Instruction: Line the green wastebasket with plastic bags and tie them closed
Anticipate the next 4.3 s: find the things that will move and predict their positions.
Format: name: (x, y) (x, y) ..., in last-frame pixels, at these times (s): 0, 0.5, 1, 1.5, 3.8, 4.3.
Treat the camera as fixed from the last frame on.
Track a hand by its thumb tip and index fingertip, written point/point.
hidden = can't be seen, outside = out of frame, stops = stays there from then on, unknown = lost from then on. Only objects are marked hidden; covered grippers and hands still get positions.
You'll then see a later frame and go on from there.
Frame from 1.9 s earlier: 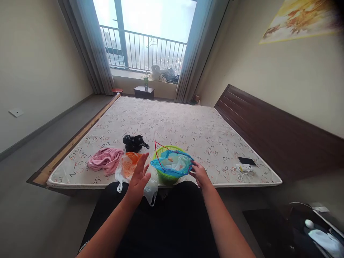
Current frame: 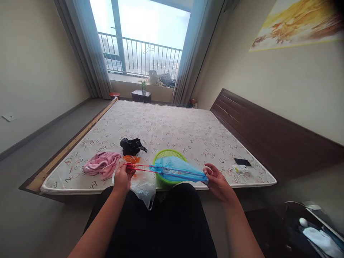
blue drawstring trash bag: (177, 171) (173, 172) (175, 169) (174, 169) (169, 173) (169, 175)
left hand: (127, 164)/(128, 163) (128, 162)/(128, 162) (124, 162)/(125, 162) (121, 159)/(137, 159) unknown
right hand: (207, 173)/(205, 164) (200, 181)/(194, 170) (205, 168)/(205, 165) (203, 166)/(205, 164) (173, 188)/(165, 184) (180, 181)/(179, 183)

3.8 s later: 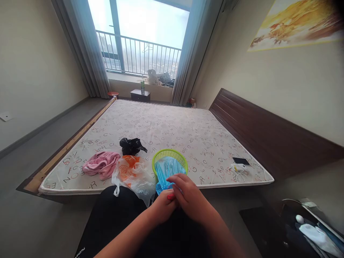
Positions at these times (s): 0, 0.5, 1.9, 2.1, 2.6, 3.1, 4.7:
right hand: (173, 187)/(165, 183) (181, 181)/(179, 182) (171, 199)/(169, 201) (172, 187)/(165, 182) (173, 183)/(168, 177) (171, 188)/(163, 182) (185, 194)/(180, 184)

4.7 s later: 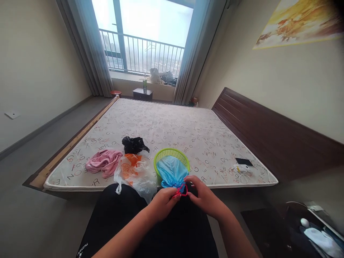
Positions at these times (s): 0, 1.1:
blue drawstring trash bag: (173, 173) (151, 172)
left hand: (181, 195)/(178, 205) (152, 181)/(159, 182)
right hand: (187, 194)/(182, 183) (153, 210)/(143, 207)

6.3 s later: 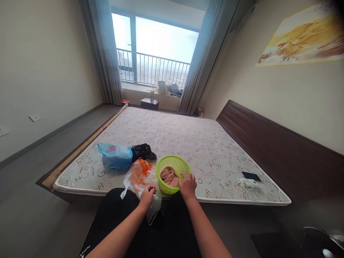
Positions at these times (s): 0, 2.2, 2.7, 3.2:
right hand: (182, 180)/(181, 175) (180, 186)/(178, 180) (179, 190)/(178, 182) (182, 191)/(180, 184)

